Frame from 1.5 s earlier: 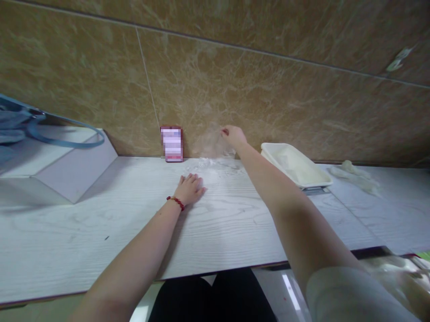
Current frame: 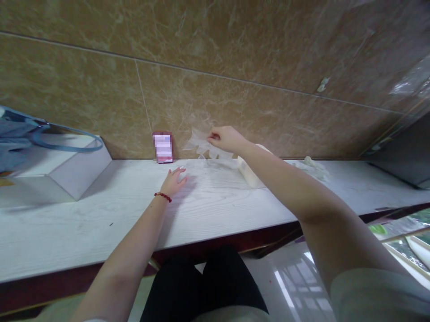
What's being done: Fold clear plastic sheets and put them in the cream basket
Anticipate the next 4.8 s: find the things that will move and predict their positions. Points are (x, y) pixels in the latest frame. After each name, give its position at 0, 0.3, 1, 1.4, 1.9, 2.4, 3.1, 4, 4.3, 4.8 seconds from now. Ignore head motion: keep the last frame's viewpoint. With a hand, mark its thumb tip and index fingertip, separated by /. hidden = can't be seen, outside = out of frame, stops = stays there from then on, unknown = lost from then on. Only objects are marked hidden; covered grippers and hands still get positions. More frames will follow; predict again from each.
clear plastic sheet: (207, 146) (199, 159) (183, 169) (200, 186) (208, 202) (209, 212) (205, 211) stops
left hand: (188, 177)/(187, 171) (188, 177)/(182, 165) (145, 179)/(146, 179) (178, 170)/(176, 171) (191, 184)/(190, 183) (185, 198)/(183, 189) (197, 243)/(202, 227) (195, 244)/(202, 233) (190, 242)/(193, 232) (185, 244)/(189, 236)
right hand: (210, 139)/(209, 141) (201, 146)/(201, 148) (194, 148)/(195, 153) (222, 169)/(222, 171) (227, 195)/(229, 196) (230, 198)/(231, 195) (207, 184)/(208, 183) (204, 180)/(206, 177) (203, 180)/(203, 180) (207, 177)/(206, 173)

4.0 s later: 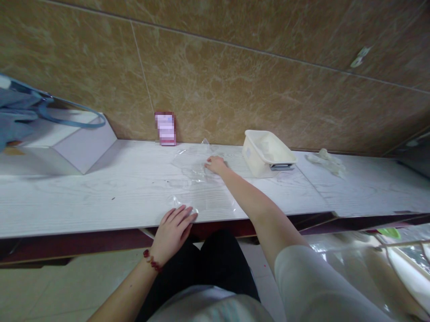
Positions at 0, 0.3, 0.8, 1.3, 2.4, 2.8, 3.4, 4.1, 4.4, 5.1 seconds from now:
left hand: (190, 225)/(197, 216) (185, 222)/(189, 214) (180, 224)/(184, 217) (181, 225)/(184, 222) (198, 175)/(199, 172) (193, 176)/(191, 176) (186, 172)/(183, 170) stops
right hand: (205, 166)/(208, 162) (204, 165)/(205, 165) (209, 162)/(208, 159) (207, 168)/(207, 167) (213, 177)/(211, 177) (215, 180)/(212, 180) (218, 181)/(212, 182) (204, 190)/(200, 178) (207, 189)/(204, 178) (216, 174)/(216, 171)

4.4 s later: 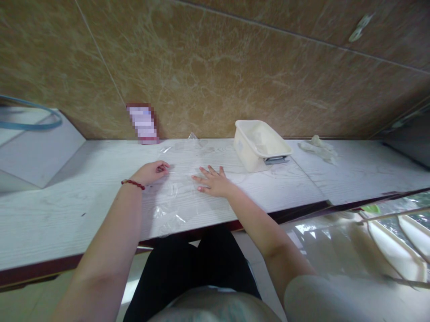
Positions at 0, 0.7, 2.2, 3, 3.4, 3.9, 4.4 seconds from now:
clear plastic sheet: (184, 199) (186, 197) (186, 195) (184, 199) (181, 207) (182, 212) (185, 215)
left hand: (171, 172)/(169, 169) (168, 172)/(169, 172) (167, 171)/(167, 170) (162, 176)/(162, 174) (154, 196)/(155, 192) (154, 219)/(156, 217) (162, 236)/(163, 233)
right hand: (197, 190)/(192, 178) (206, 172)/(206, 169) (203, 177)/(203, 171) (205, 181)/(205, 181) (206, 198)/(204, 197) (208, 209)/(204, 207) (211, 205)/(207, 205)

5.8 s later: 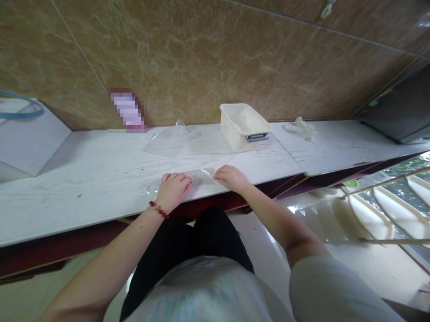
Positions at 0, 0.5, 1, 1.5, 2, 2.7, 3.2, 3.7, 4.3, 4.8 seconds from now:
clear plastic sheet: (193, 182) (188, 182) (183, 183) (180, 187) (188, 185) (188, 186) (184, 187) (176, 189) (173, 192) (173, 191)
left hand: (189, 184)/(191, 184) (176, 187)/(177, 186) (152, 192)/(150, 184) (149, 194)/(145, 194) (182, 184)/(186, 176) (196, 188)/(199, 177) (194, 191)/(194, 178) (153, 209)/(160, 193) (162, 218)/(159, 214) (163, 216)/(163, 210)
right hand: (216, 179)/(213, 180) (216, 181)/(213, 181) (221, 180)/(212, 181) (222, 179)/(212, 180) (223, 178)/(212, 179) (204, 173)/(199, 166) (195, 179)/(191, 170) unknown

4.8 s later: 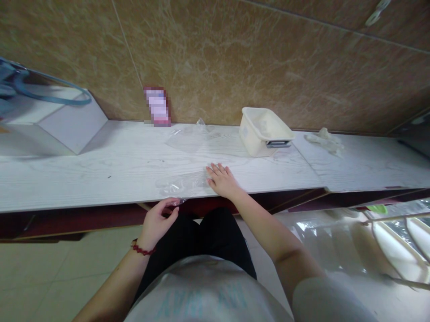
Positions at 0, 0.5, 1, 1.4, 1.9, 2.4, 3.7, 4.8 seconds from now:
clear plastic sheet: (189, 185) (190, 183) (193, 181) (199, 180) (201, 179) (200, 179) (186, 178) (174, 178)
left hand: (178, 207)/(177, 202) (173, 193)/(171, 192) (175, 186)/(171, 186) (175, 185)/(172, 183) (176, 183)/(179, 179) (175, 183)/(181, 177) (176, 182)/(180, 177) (175, 177)/(172, 169)
right hand: (208, 180)/(207, 168) (208, 179)/(207, 168) (208, 180)/(208, 168) (225, 172)/(224, 167) (225, 178)/(226, 176) (221, 177)/(224, 174) (200, 168)/(201, 167) (179, 180)/(176, 174)

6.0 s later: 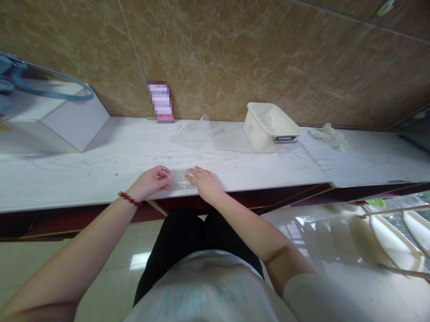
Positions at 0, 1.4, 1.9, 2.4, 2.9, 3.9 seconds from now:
clear plastic sheet: (179, 180) (189, 183) (190, 181) (190, 181) (188, 181) (186, 179)
left hand: (171, 181)/(170, 175) (188, 182)/(188, 170) (186, 184)/(189, 172) (186, 184)/(188, 173) (185, 185)/(187, 172) (179, 189)/(173, 173)
right hand: (196, 182)/(184, 177) (192, 184)/(186, 183) (197, 185)/(186, 179) (190, 170)/(186, 162) (187, 180)/(186, 167) (191, 170)/(194, 165)

